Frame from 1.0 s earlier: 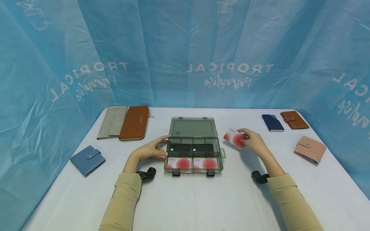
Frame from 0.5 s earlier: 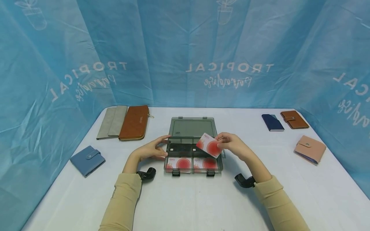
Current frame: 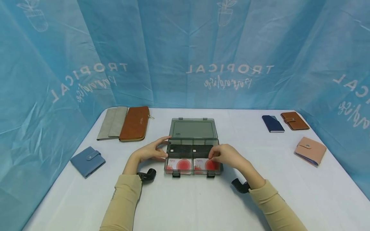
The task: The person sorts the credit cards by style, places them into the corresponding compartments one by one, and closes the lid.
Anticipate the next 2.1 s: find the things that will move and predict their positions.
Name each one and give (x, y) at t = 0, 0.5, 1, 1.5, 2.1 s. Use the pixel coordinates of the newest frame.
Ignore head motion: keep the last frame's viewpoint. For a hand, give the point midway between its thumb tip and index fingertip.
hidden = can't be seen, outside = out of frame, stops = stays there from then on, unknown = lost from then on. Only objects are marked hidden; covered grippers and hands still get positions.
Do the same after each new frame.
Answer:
translucent gray organizer box lid: (194, 128) (194, 128) (193, 127) (193, 139) hidden
left hand: (166, 146) (166, 145) (165, 146) (158, 137) unknown
right hand: (207, 158) (207, 144) (211, 126) (211, 142) unknown

